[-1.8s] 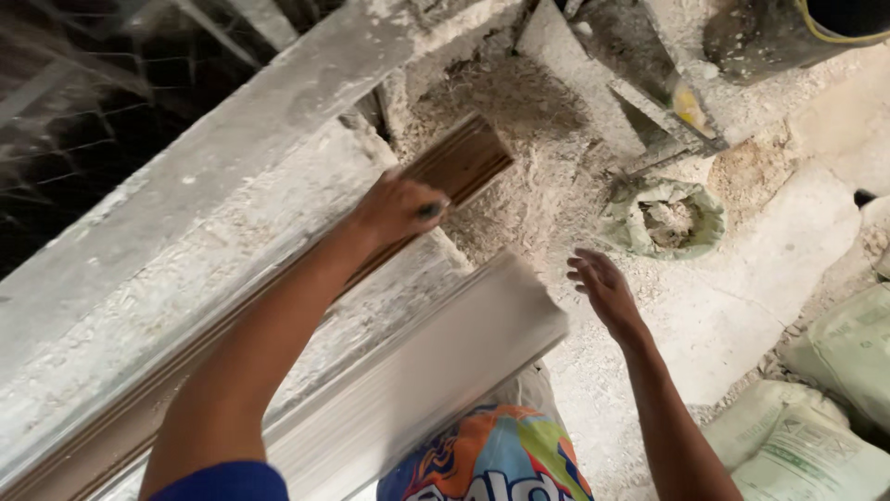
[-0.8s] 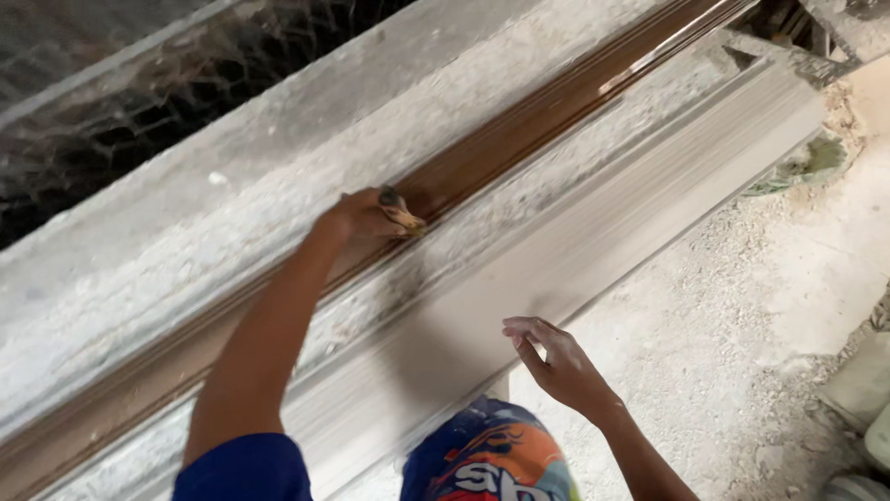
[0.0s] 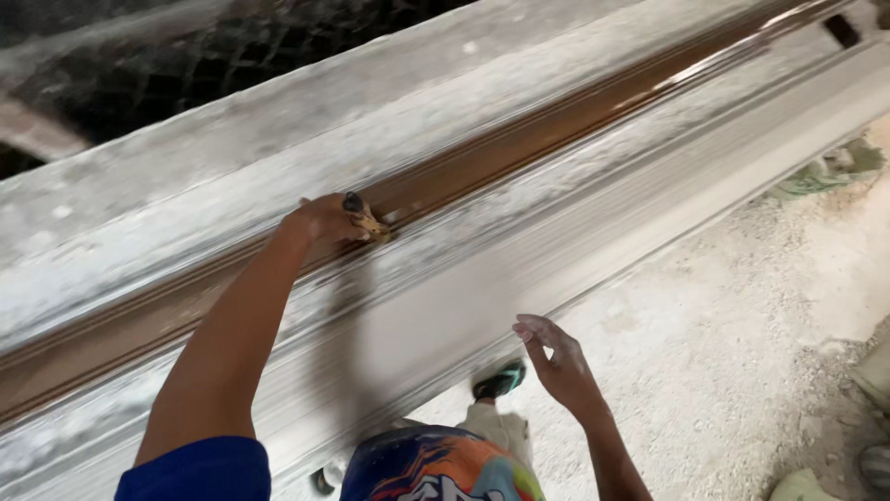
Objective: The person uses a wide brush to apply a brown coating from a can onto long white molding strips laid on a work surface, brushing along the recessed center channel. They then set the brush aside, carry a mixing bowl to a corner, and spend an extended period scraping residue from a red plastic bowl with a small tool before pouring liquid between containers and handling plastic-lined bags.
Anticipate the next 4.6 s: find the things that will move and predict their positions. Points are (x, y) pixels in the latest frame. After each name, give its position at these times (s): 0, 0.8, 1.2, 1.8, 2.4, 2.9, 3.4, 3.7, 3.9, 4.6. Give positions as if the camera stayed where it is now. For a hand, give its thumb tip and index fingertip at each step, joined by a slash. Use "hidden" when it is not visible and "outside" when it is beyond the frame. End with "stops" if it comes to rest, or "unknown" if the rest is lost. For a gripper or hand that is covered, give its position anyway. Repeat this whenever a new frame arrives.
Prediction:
wide paintbrush with black-tipped handle: (366, 221) (22, 414) outside outside (163, 285) (312, 210) (473, 132) (554, 109) (591, 98) (684, 74)
left hand: (369, 237)/(371, 220) (19, 429)/(38, 406) outside outside (175, 284)/(179, 280) (325, 212)/(323, 202) (489, 137)/(481, 130) (565, 114)/(555, 113) (605, 101)/(594, 100) (697, 73)/(682, 77)
right hand: (528, 334)/(523, 320) (233, 447)/(240, 427) (238, 428)/(247, 407) (256, 417)/(272, 395) (361, 447)/(364, 424) (509, 391)/(501, 379) (694, 379)/(687, 364) (763, 307)/(752, 296) (787, 278)/(772, 274) (808, 116)/(806, 108)

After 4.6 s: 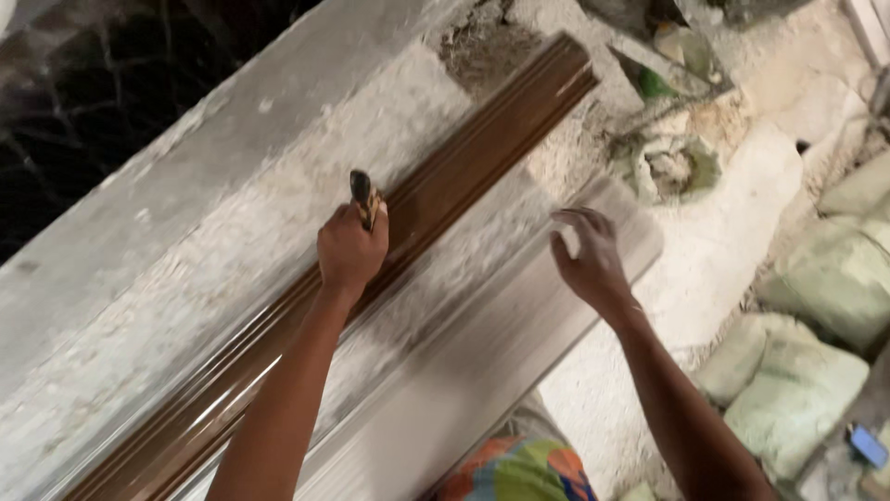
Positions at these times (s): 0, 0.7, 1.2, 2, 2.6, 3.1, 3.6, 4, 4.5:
wide paintbrush with black-tipped handle: (369, 206) (505, 81) outside (435, 153) (168, 367) outside outside outside outside
left hand: (383, 206)/(373, 203) (520, 80)/(505, 84) outside/(587, 2) (449, 134)/(426, 127) (174, 351)/(139, 359) outside outside outside outside
right hand: (555, 236)/(557, 216) (505, 211)/(504, 223) (501, 206)/(504, 207) (531, 162)/(545, 131) (376, 389)/(379, 359) outside outside outside outside

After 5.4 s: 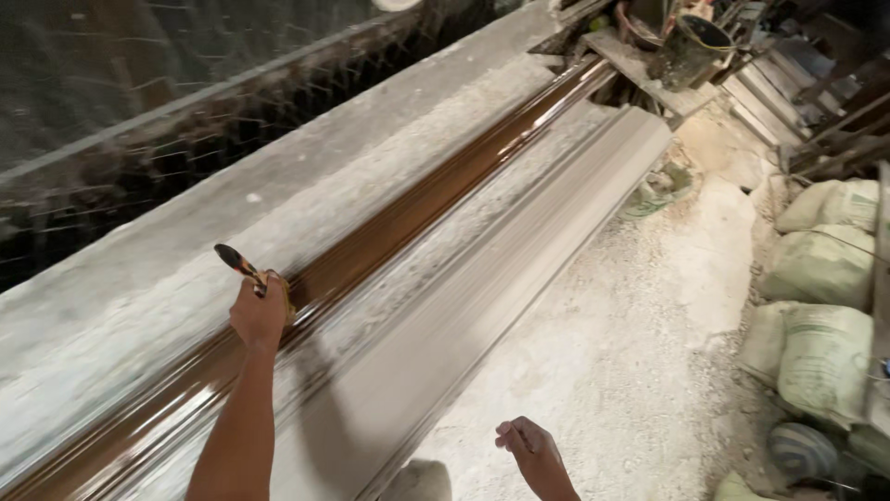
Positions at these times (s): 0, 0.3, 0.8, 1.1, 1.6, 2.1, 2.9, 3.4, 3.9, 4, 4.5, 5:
wide paintbrush with black-tipped handle: (260, 281) (357, 218) (457, 154) (522, 111) (579, 67) (565, 101) outside outside outside outside outside outside
left hand: (274, 265)/(264, 275) (364, 215)/(352, 227) (455, 165)/(445, 165) (517, 122)/(506, 129) (589, 58)/(583, 65) (571, 103)/(561, 99) outside outside outside outside outside outside
right hand: (506, 422)/(501, 436) (552, 357)/(545, 360) (589, 231)/(581, 236) (605, 161)/(597, 162) (647, 161)/(640, 162) (634, 145)/(626, 146) (383, 362)/(376, 368) outside outside outside outside outside

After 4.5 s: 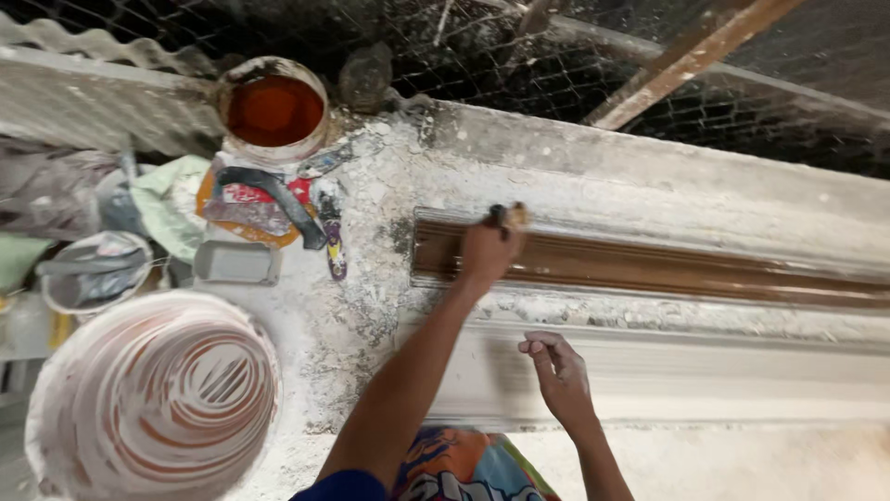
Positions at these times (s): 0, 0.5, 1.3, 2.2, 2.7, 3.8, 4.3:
wide paintbrush with black-tipped handle: (508, 218) (351, 169) (282, 92) (259, 124) (259, 124) hidden hidden
plaster-streaked mixing bucket: (156, 401) (156, 401) (156, 401) (195, 367) (275, 389) outside outside
left hand: (519, 220)/(514, 228) (362, 157)/(352, 164) (256, 54)/(254, 61) (21, 347)/(53, 328) (178, 363)/(192, 334) outside outside
right hand: (534, 347)/(528, 339) (550, 382)/(546, 375) (524, 351)/(519, 341) (389, 378)/(385, 362) (349, 437)/(381, 409) outside outside

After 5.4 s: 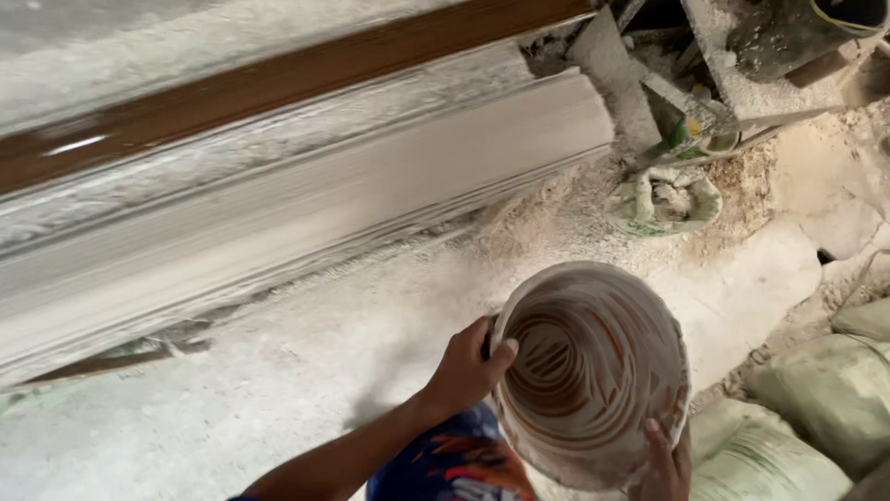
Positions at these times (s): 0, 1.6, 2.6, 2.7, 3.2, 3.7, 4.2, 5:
plaster-streaked mixing bucket: (590, 376) outside outside outside outside outside outside (870, 146)
left hand: (514, 339)/(507, 341) outside outside outside outside outside outside (882, 135)/(881, 146)
right hand: (652, 421)/(674, 391) outside outside outside outside outside outside outside

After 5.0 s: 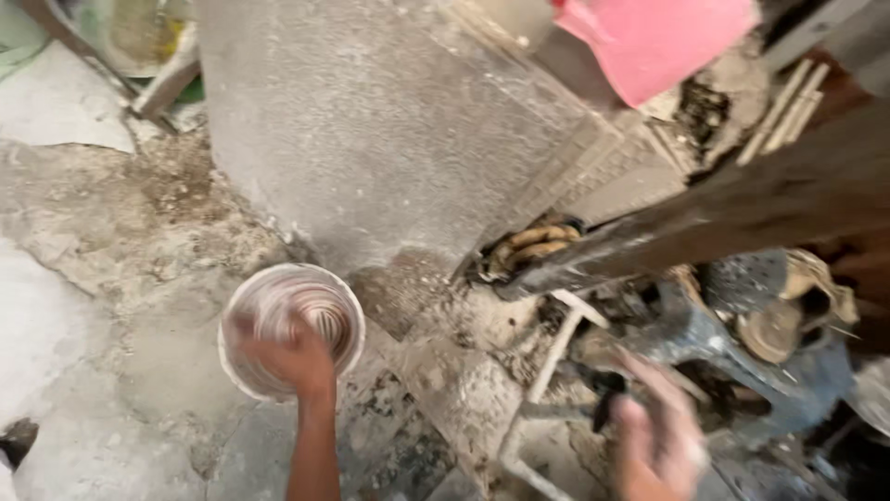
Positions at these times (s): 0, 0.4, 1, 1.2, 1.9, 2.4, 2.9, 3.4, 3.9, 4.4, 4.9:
pink plastic water dipper: (656, 39) (655, 34) (465, 328) (499, 348) (513, 337) (516, 342) (516, 343) (512, 341) (514, 343) (510, 322) (515, 336)
left hand: (283, 307)/(237, 303) (557, 35)/outside (434, 386)/(426, 373) (459, 390)/(452, 378) (480, 394)/(478, 389) (493, 395)/(478, 409) (499, 404)/(491, 419) (498, 397)/(488, 412) (498, 383)/(484, 393) (491, 378)/(486, 387) (494, 388)/(485, 400)
right hand: (611, 395)/(615, 362) (583, 386)/(573, 367) (548, 368)/(562, 345) (560, 343)/(576, 337) (608, 356)/(595, 329) (609, 361)/(594, 339) (607, 366)/(591, 340) (608, 358)/(588, 334) (615, 348)/(598, 323) (615, 346)/(595, 321) (617, 353)/(596, 328)

